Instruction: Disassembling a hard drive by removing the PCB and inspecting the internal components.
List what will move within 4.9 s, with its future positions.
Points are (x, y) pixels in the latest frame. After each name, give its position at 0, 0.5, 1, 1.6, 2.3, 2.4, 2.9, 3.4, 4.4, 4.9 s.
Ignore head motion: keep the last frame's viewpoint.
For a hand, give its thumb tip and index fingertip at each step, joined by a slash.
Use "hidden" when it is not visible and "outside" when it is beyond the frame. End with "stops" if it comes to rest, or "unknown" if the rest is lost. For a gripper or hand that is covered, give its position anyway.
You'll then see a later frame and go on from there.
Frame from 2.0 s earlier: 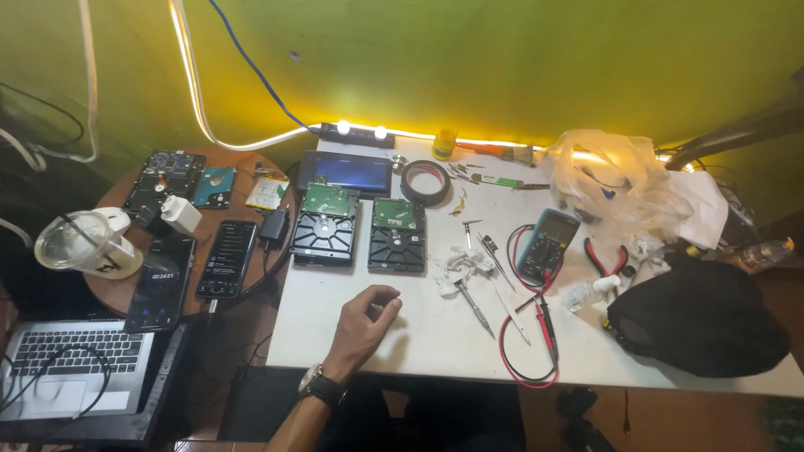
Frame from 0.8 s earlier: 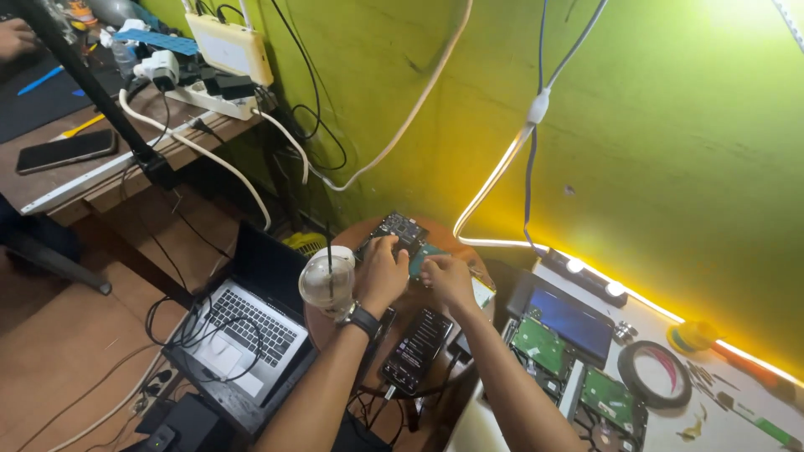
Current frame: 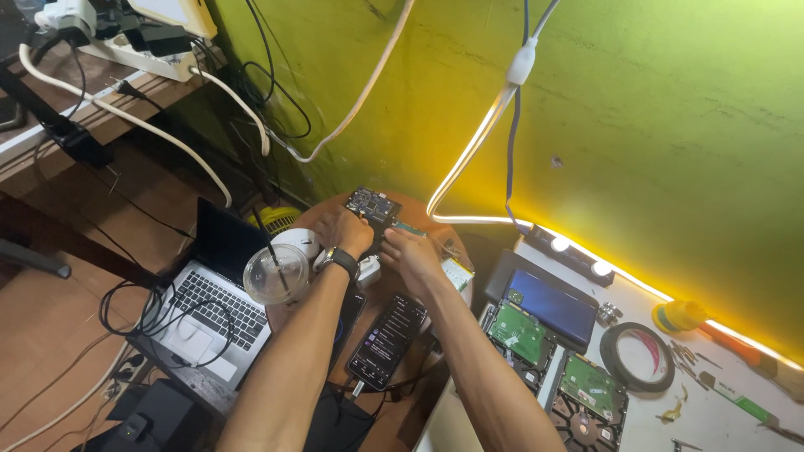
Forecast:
black hard drive with blue circuit board: (368, 217) (370, 201) (433, 230) outside outside outside outside outside outside outside
black hard drive with green circuit board: (588, 402) (588, 402) (588, 402) (588, 402) (588, 402) (588, 402) (612, 443) (608, 440) outside outside
left hand: (363, 221)/(338, 212) (348, 206)/(346, 193) (388, 245)/(386, 218) outside outside outside outside outside unknown
right hand: (384, 229)/(395, 231) (398, 225)/(404, 223) (471, 273)/(486, 238) outside outside outside outside outside outside outside

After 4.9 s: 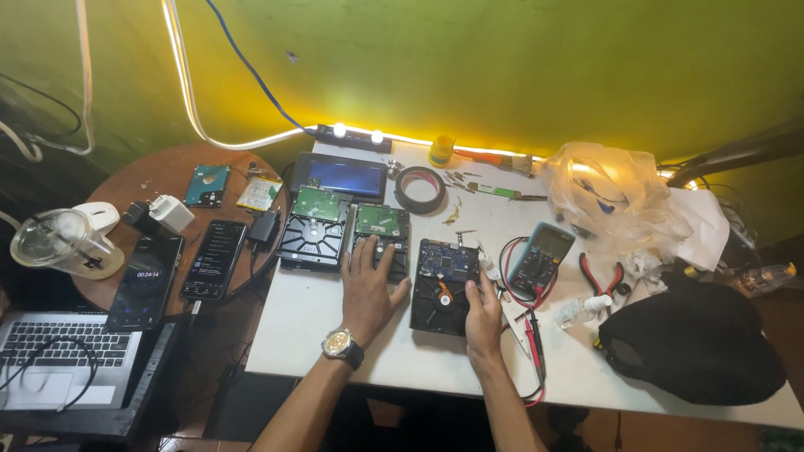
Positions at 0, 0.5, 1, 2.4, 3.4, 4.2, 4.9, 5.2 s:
black hard drive with blue circuit board: (445, 288) (445, 291) (442, 292) (450, 293) (439, 277) (465, 283) (457, 275) (452, 277)
left hand: (407, 280)/(392, 249) (362, 266)/(344, 244) (343, 262)/(287, 233) (388, 283)/(387, 266) (422, 266)/(419, 266) (449, 335)/(452, 320) (440, 318)/(441, 294) (426, 308)/(433, 293)
right hand: (470, 284)/(478, 266) (472, 289)/(482, 271) (469, 288)/(481, 273) (478, 288)/(482, 276) (478, 292)/(444, 295) (530, 233)/(499, 235) (515, 225)/(485, 231) (522, 236)/(488, 233)

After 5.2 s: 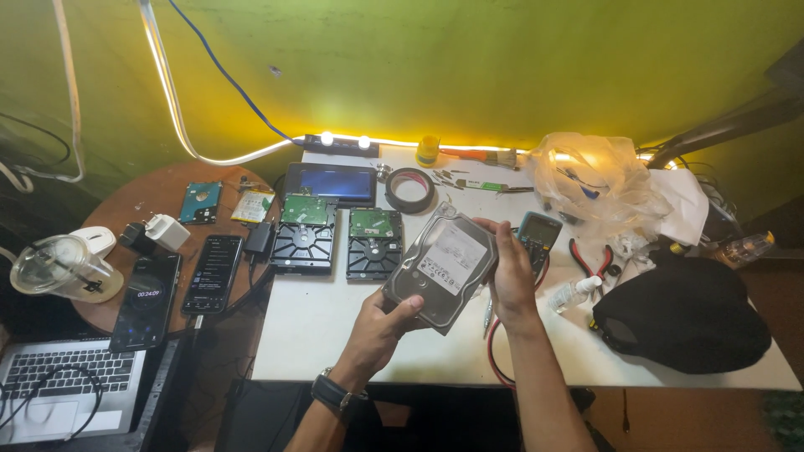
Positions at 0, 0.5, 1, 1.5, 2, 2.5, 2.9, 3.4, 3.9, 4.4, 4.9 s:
black hard drive with blue circuit board: (443, 267) (447, 295) (427, 275) (427, 285) (427, 290) stops
left hand: (420, 298)/(427, 284) (416, 299)/(426, 258) (406, 268)/(409, 255) (414, 281)/(405, 264) (414, 285)/(407, 267) (414, 284)/(407, 267) (409, 288)/(401, 267) (410, 288)/(415, 280) (410, 288)/(415, 282) (408, 289)/(409, 283) (406, 289)/(406, 282)
right hand: (507, 222)/(475, 223) (491, 272)/(441, 273) (441, 294)/(464, 259) (438, 287)/(452, 263) (436, 290)/(448, 267) (432, 290)/(456, 263) (420, 297)/(423, 286) (419, 298)/(422, 286) (418, 297)/(421, 285) (421, 299)/(425, 291) (418, 300)/(422, 293)

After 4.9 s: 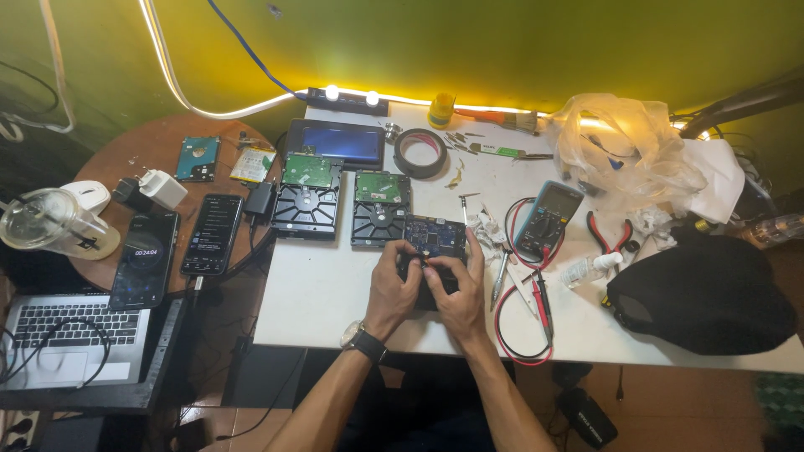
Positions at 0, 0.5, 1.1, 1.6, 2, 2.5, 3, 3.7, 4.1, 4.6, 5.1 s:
metal tweezers: hidden hidden hidden (517, 212) (487, 212) (467, 224) (449, 260) stops
left hand: (415, 259)/(414, 251) (419, 259)/(414, 251) (420, 257)/(414, 250) (431, 253)/(429, 246) (427, 256)/(424, 247) stops
right hand: (427, 271)/(430, 263) (431, 269)/(432, 261) (481, 261)/(480, 254) (505, 233)/(500, 218) (502, 211)/(494, 214) (481, 226)/(474, 219) (458, 261)/(452, 256) (452, 258)/(446, 255) stops

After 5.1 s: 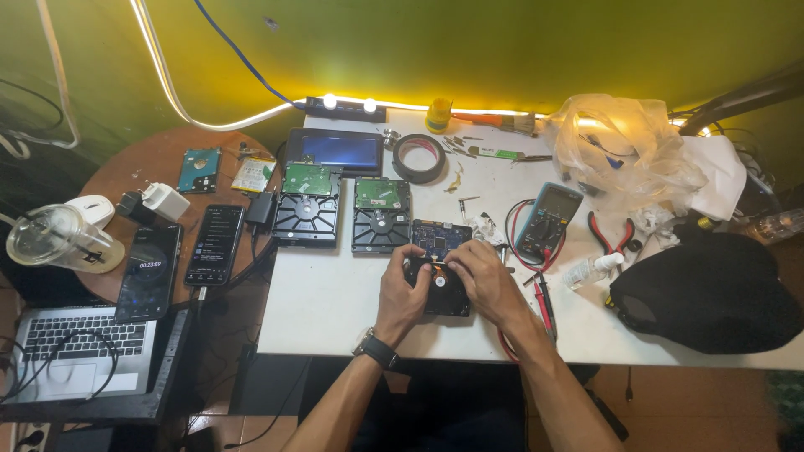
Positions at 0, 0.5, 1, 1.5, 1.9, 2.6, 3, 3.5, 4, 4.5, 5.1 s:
black hard drive with blue circuit board: (441, 267) (441, 267) (441, 267) (441, 267) (440, 267) (440, 267) (439, 265) (440, 266) (440, 269) (441, 268) (439, 285)
metal tweezers: (443, 262) (444, 262) (443, 261) (445, 262) (446, 261) (440, 270) (442, 270) (445, 277) (491, 270) (478, 279) (488, 301)
left hand: (425, 263)/(421, 252) (424, 263)/(421, 251) (425, 265)/(420, 252) (425, 264)/(422, 253) (425, 264)/(422, 253) (422, 265)/(421, 251) (423, 264)/(423, 251) (422, 265)/(428, 254) (422, 270)/(435, 259) (423, 269)/(436, 266) (425, 279)/(407, 246)
right hand: (450, 259)/(446, 261) (450, 262)/(446, 261) (451, 259)/(446, 261) (452, 260)/(447, 262) (450, 263)/(448, 256) (437, 270)/(434, 260) (436, 272)/(434, 266) (440, 276)/(437, 268) (479, 271)/(491, 250) (478, 288)/(475, 279) (500, 277)/(498, 260)

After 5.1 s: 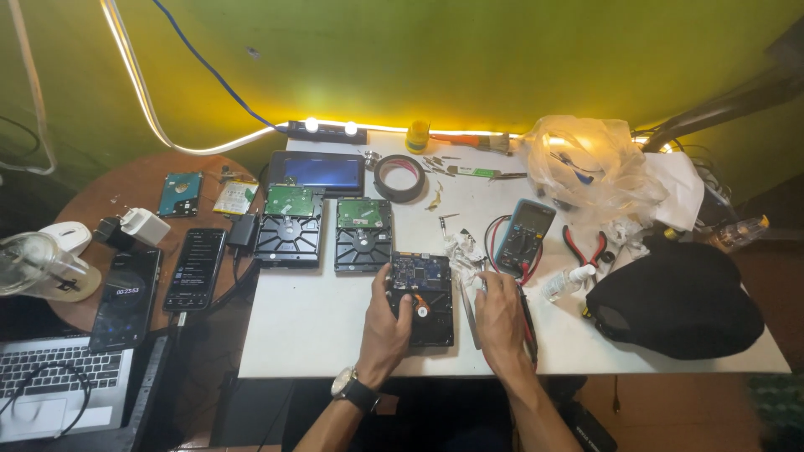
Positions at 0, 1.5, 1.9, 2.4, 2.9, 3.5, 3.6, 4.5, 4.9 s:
black hard drive with blue circuit board: (421, 300) (441, 300) (441, 300) (427, 298) (425, 303) (422, 302) (422, 303) (420, 322) (428, 307)
left hand: (407, 294)/(389, 263) (407, 287)/(397, 250) (406, 287)/(398, 247) (399, 285)/(391, 261) (397, 292)/(392, 275) (393, 291)/(391, 281) (393, 294)/(387, 277) (393, 311)/(394, 307) (399, 298)/(395, 292)
right hand: (481, 290)/(478, 273) (480, 280)/(486, 255) (481, 281)/(489, 254) (460, 275)/(460, 264) (453, 279)/(455, 272) (450, 277)/(451, 270) (449, 278)/(451, 271) (447, 297)/(446, 290) (454, 283)/(457, 273)

